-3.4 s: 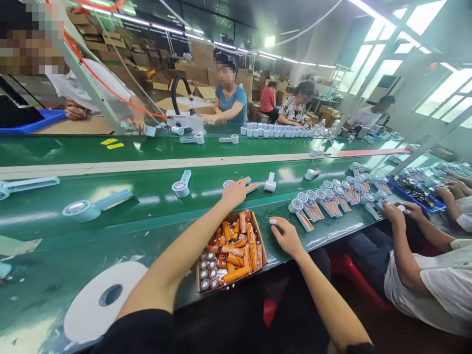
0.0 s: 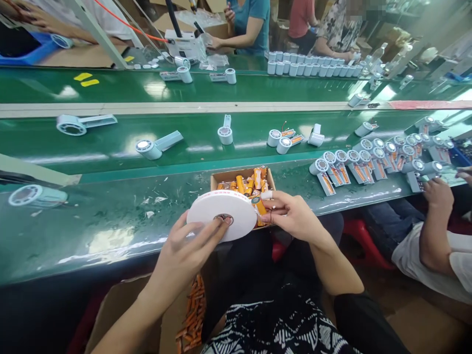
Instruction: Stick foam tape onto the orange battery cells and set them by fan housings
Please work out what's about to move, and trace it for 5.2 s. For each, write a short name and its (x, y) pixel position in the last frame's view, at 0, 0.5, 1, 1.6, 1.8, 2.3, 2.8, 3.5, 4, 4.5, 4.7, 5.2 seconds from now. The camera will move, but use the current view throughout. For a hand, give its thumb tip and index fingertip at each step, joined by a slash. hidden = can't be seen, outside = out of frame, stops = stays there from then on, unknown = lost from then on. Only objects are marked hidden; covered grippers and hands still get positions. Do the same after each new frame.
white foam tape roll: (222, 215) (235, 208) (182, 221) (168, 221) (163, 221) (152, 221) (152, 221) (152, 221) (152, 221) (152, 221) (152, 221) (158, 222)
orange battery cell: (260, 206) (284, 184) (338, 149) (357, 178) (354, 177) (329, 181) (311, 181) (231, 143) (236, 151) (222, 141) (227, 144) (227, 144)
light blue fan housing: (316, 136) (316, 136) (316, 136) (316, 136) (324, 131) (290, 124) (243, 157) (252, 154) (252, 153) (235, 141) (254, 141) (254, 141)
left hand: (211, 236)/(231, 222) (241, 225)/(247, 209) (202, 239)/(195, 222) (328, 149)/(326, 143) (342, 148)/(337, 140) (283, 136)/(288, 122) (219, 157)/(237, 154) (242, 154)/(244, 154) (247, 148)/(249, 147) (229, 143)/(234, 133) (212, 158)/(221, 148) (163, 242)/(165, 221)
right hand: (259, 216)/(255, 198) (277, 193)/(279, 179) (330, 159)/(339, 142) (304, 195)/(304, 185) (302, 194)/(302, 185) (305, 191)/(305, 182) (309, 188)/(313, 178) (253, 151)/(249, 145) (253, 158)/(250, 155) (268, 164)/(263, 156) (263, 178)/(262, 169) (268, 166)/(264, 156)

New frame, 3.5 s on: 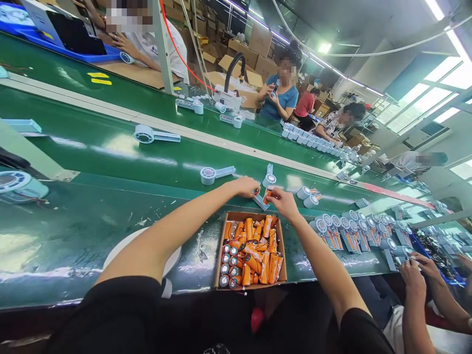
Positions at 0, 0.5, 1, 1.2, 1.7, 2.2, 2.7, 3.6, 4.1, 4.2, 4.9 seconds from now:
white foam tape roll: (140, 254) (140, 254) (140, 254) (140, 254) (146, 257) (194, 263) (208, 256) (166, 251) (143, 249) stops
orange battery cell: (268, 196) (263, 200) (258, 188) (293, 197) stops
orange battery cell: hidden hidden hidden hidden (314, 231) (295, 276) (284, 273) (328, 254) (324, 251) (324, 250) (316, 247)
light blue fan housing: (258, 198) (259, 196) (250, 184) (267, 189) stops
light blue fan housing: (269, 177) (269, 177) (269, 177) (269, 177) (269, 177) (269, 177) (269, 177) (269, 177) (288, 181) (289, 179) (226, 186)
left hand: (253, 197)/(254, 197) (259, 192)/(259, 192) (246, 185)/(251, 177) (232, 197)/(240, 188) (137, 288)/(156, 257) (179, 292)/(209, 273) (206, 280)/(236, 268) unknown
right hand: (266, 198)/(263, 192) (261, 203)/(259, 199) (279, 215)/(275, 206) (271, 228)/(272, 219) (289, 222)/(286, 212) (265, 277)/(260, 254) (259, 277)/(255, 270) (312, 250)/(313, 240) (308, 247)/(309, 241) (309, 246)/(309, 240) (305, 244)/(312, 238)

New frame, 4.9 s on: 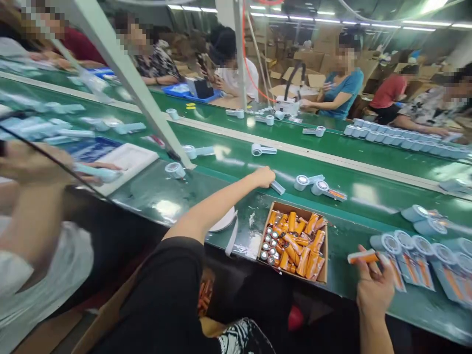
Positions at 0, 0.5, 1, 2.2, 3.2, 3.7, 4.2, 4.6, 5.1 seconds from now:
white foam tape roll: (223, 218) (223, 218) (223, 218) (223, 218) (226, 247) (234, 246) (242, 245) (248, 245) (251, 246)
orange battery cell: (363, 257) (280, 180) (288, 177) (315, 208) stops
orange battery cell: hidden hidden hidden hidden hidden hidden (290, 244) (318, 272) (315, 274)
light blue fan housing: (274, 184) (273, 184) (277, 186) (310, 201) stops
left hand: (264, 188)/(267, 186) (273, 177)/(271, 179) (277, 179)/(275, 181) (254, 201)/(257, 190) (222, 266)/(229, 260) unknown
right hand: (354, 256)/(367, 254) (280, 185)/(280, 181) (286, 180)/(286, 173) (338, 284)/(331, 285) (245, 294)/(242, 295) outside (290, 250)/(294, 253) (326, 256)/(311, 243) (299, 277)/(292, 254)

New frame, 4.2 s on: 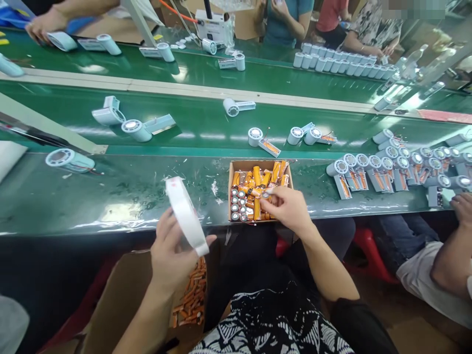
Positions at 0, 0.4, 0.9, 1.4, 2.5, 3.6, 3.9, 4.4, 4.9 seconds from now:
white foam tape roll: (212, 213) (218, 210) (221, 210) (238, 223) (225, 207) (165, 190) stops
orange battery cell: (261, 195) (291, 209) (293, 212) (275, 240) (294, 212) (359, 184) (357, 193) (339, 190) (337, 187)
light blue fan housing: (299, 133) (299, 133) (299, 133) (299, 133) (299, 133) (299, 133) (299, 133) (352, 118) (304, 131)
right hand: (262, 199)/(267, 200) (291, 193)/(278, 186) (270, 220)/(261, 202) (255, 242)/(259, 253) (272, 225)/(275, 206) (358, 186)/(361, 178) (332, 193)/(333, 185) (328, 191)/(327, 184) (327, 189)/(328, 182)

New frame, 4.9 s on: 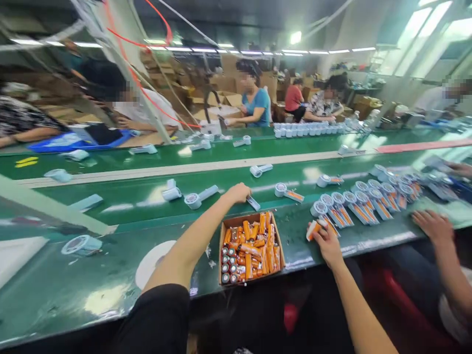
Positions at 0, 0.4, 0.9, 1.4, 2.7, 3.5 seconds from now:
white foam tape roll: (156, 264) (156, 264) (156, 264) (156, 264) (157, 246) (199, 269)
orange battery cell: (314, 230) (259, 197) (255, 198) (263, 190) (275, 197) (275, 197)
orange battery cell: hidden hidden hidden hidden (251, 325) (274, 282)
light blue fan housing: (278, 188) (254, 199) (260, 199) (261, 190) (270, 195) (270, 195)
right hand: (311, 233)/(313, 225) (261, 200)/(262, 193) (258, 202)/(259, 196) (273, 199)/(269, 199) (228, 343)/(236, 341) (264, 292)/(263, 277)

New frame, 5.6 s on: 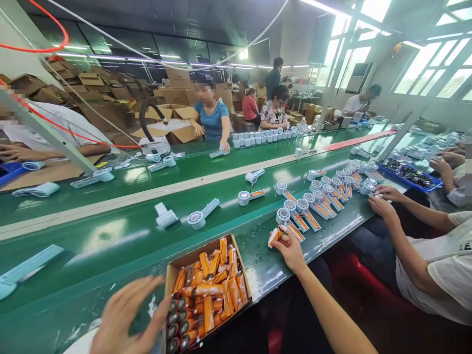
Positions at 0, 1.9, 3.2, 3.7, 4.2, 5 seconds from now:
white foam tape roll: (83, 344) (83, 344) hidden hidden hidden (103, 312)
orange battery cell: (276, 236) (254, 210) hidden (258, 203) stops
light blue fan housing: (254, 176) (248, 216) (245, 197) (252, 198) stops
left hand: (176, 275)/(180, 255) (252, 212)/(247, 210) unknown
right hand: (274, 242)/(277, 228) (256, 213)/(253, 205) (248, 207)/(251, 199) outside (193, 326)/(198, 323) (189, 276)/(177, 283)

